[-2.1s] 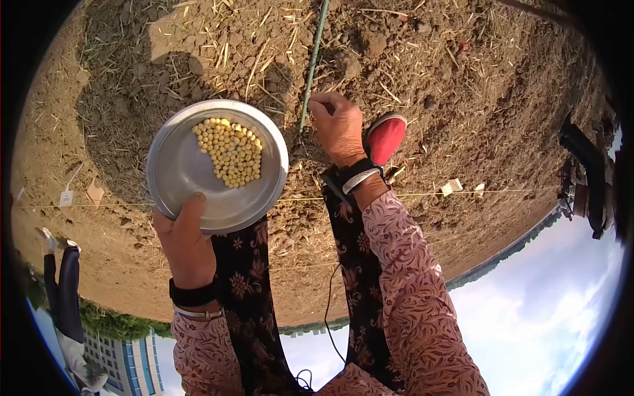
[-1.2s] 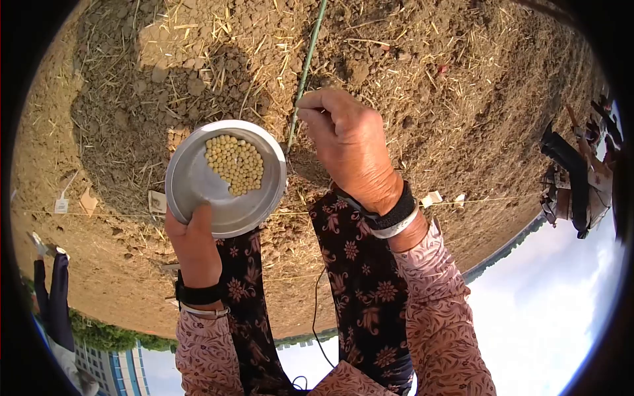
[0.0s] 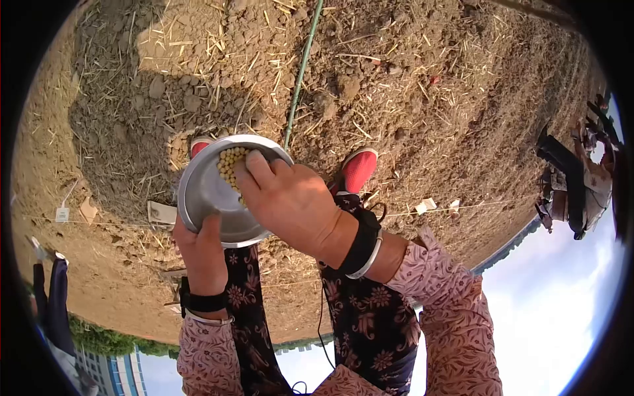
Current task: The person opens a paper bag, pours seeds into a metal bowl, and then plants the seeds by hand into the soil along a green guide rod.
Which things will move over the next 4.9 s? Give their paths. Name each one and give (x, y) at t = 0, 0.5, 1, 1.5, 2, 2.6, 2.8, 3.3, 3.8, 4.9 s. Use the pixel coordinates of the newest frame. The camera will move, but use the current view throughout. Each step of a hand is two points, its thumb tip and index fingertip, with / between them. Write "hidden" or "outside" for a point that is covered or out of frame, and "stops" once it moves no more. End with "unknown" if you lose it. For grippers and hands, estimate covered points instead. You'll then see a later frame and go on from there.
metal bowl of yellow seeds: (234, 191) (227, 184) (215, 179) (217, 173) (220, 171) (216, 172) (213, 170) (208, 169) (206, 173) hidden
left hand: (214, 210)/(212, 194) (206, 208)/(202, 187) (192, 204)/(189, 182) (191, 199)/(185, 179) (194, 197)/(186, 178) (190, 197)/(183, 176) (189, 193)/(181, 174) (181, 196)/(177, 173) (177, 204)/(175, 180) unknown
right hand: (259, 188)/(250, 171) (279, 144)/(273, 132) (305, 39)/(304, 36) (309, 35)/(306, 33) (301, 33)/(304, 34) (293, 60)/(297, 54) (304, 40)/(307, 35) outside (317, 91)/(313, 74) unknown

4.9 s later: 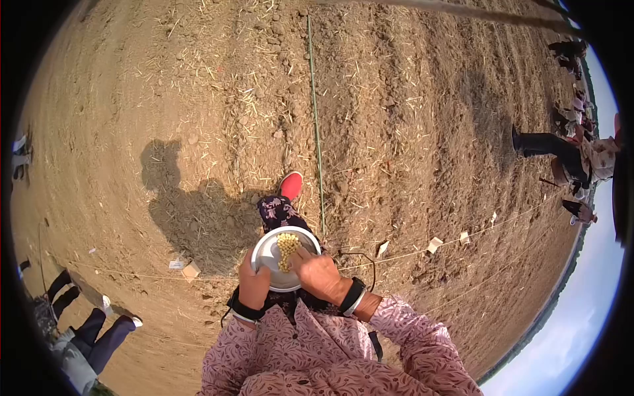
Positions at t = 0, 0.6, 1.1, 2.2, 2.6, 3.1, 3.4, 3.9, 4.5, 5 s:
metal bowl of yellow seeds: (285, 258) (269, 134) (297, 85) (287, 99) (287, 101) (282, 91) (281, 89) (285, 87) (284, 82) (280, 77)
left hand: (263, 268)/(266, 249) (249, 140)/(249, 124) (286, 86)/(282, 79) (276, 95)/(278, 92) (275, 97)/(277, 93) (271, 86)/(271, 82) (267, 86)/(268, 81) (273, 84)/(274, 82) (273, 81)/(274, 76) (266, 75)/(266, 72)
right hand: (299, 270)/(297, 263) (356, 181)/(358, 179) (343, 139)/(344, 140) (324, 100)/(325, 100) (299, 105)/(300, 102) (321, 90)/(322, 93) (316, 95)/(317, 99) (311, 74)/(312, 72) (301, 77)/(302, 74) (316, 73)/(316, 71)

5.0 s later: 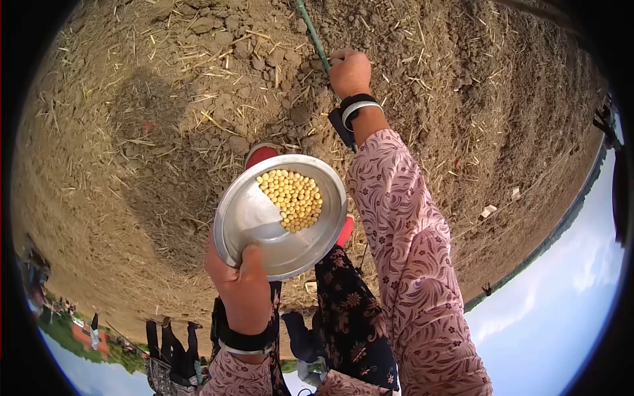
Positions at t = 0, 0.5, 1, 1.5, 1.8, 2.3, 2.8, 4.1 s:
metal bowl of yellow seeds: (280, 217) (287, 214) (301, 370) outside hidden hidden hidden hidden
left hand: (250, 250)/(239, 213) (257, 243)/(250, 216) (257, 385)/(241, 358) outside unknown
right hand: (335, 64)/(332, 57) (379, 127)/(375, 114) (348, 381)/(342, 380) outside unknown

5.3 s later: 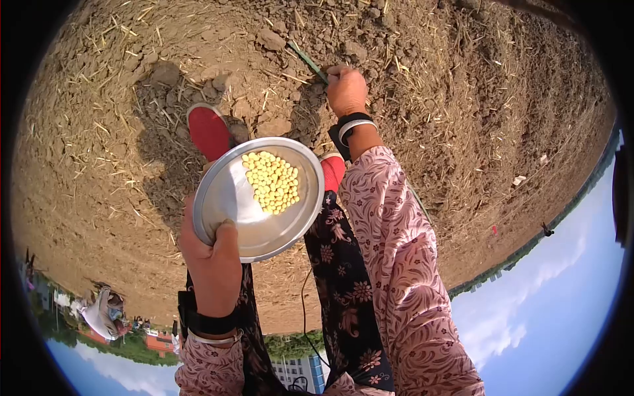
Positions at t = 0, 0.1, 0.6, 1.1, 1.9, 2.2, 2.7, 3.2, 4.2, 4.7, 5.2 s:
metal bowl of yellow seeds: (259, 199) (257, 199) (256, 196) (229, 187) (202, 178) (198, 177) (197, 179) (197, 178) (179, 175) (171, 177) (182, 179)
long green guide rod: (319, 72) (319, 72) (319, 72) (319, 72) (319, 72) (313, 67) (301, 56) (287, 45) (279, 39) (269, 22) (293, 32)
left hand: (225, 227)/(218, 189) (224, 228)/(219, 190) (222, 222)/(216, 185) (200, 215)/(194, 179) (176, 210)/(171, 183) (174, 207)/(167, 179) (172, 209)/(167, 182) (171, 210)/(170, 184) (159, 211)/(153, 187) (153, 212)/(147, 186) (163, 215)/(160, 191)
right hand: (332, 76)/(330, 72) (330, 80)/(328, 74) (295, 187)/(291, 159) (240, 171)/(248, 162) (266, 68)/(267, 60) (289, 52)/(287, 48) (288, 46)/(289, 43) (285, 42)/(288, 35) (265, 37)/(283, 33) outside (341, 104)/(346, 102)

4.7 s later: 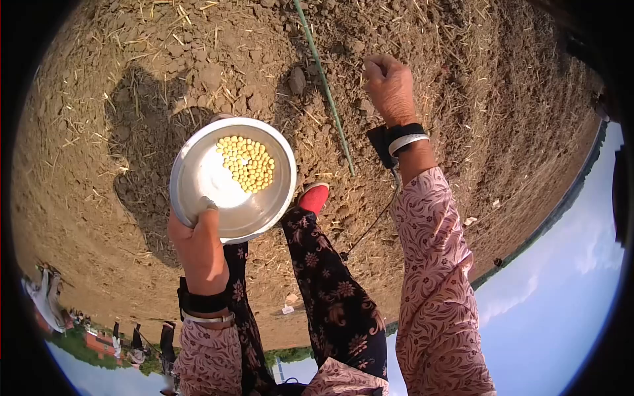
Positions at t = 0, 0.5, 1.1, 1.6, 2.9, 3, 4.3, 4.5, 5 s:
metal bowl of yellow seeds: (233, 180) (242, 184) (242, 182) (238, 181) (244, 175) (244, 175) (241, 189) (232, 247) (243, 374)
long green guide rod: (321, 71) (316, 73) (302, 57) (301, 50) hidden hidden hidden hidden hidden
left hand: (209, 207)/(201, 182) (219, 211)/(217, 190) (217, 207)/(211, 184) (213, 208)/(206, 183) (219, 194)/(210, 168) (215, 196)/(208, 169) (207, 214)/(197, 176) (195, 269)/(182, 228) (194, 377)/(160, 330)
right hand: (368, 64)/(366, 62) (339, 144)/(343, 143) (333, 107)/(329, 107) (317, 98)/(312, 101) (270, 174)/(266, 161) (272, 176)/(270, 169) (269, 194)/(254, 172) (264, 267)/(237, 230) (280, 364)/(275, 358)

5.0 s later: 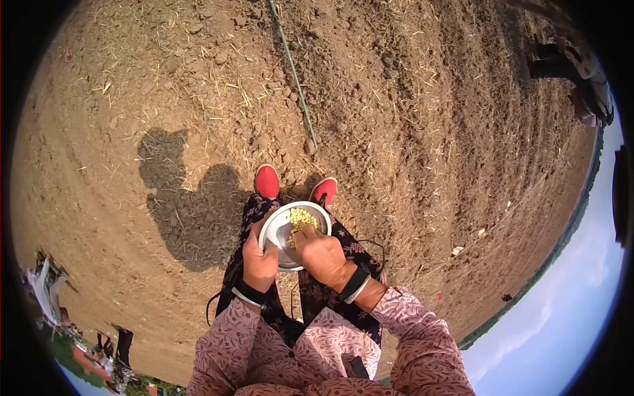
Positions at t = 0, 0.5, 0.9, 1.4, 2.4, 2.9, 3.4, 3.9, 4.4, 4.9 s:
metal bowl of yellow seeds: (294, 236) (329, 214) (350, 175) (262, 90) (237, 87) (228, 79) (224, 80) (224, 81) (222, 76) (225, 75)
left hand: (273, 243)/(272, 217) (303, 223)/(306, 193) (326, 182)/(325, 155) (245, 96)/(243, 88) (222, 92)/(222, 88) (214, 83)/(212, 81) (209, 87)/(209, 82) (208, 86)/(206, 84) (207, 84)/(206, 80) (208, 82)/(207, 77)
right hand: (304, 247)/(303, 242) (336, 225)/(334, 217) (368, 193)/(366, 184) (317, 108)/(314, 108) (291, 95)/(292, 95) (284, 72)/(284, 71) (281, 69)/(285, 67) (272, 67)/(273, 66) (259, 40)/(261, 39) (236, 72)/(235, 68)

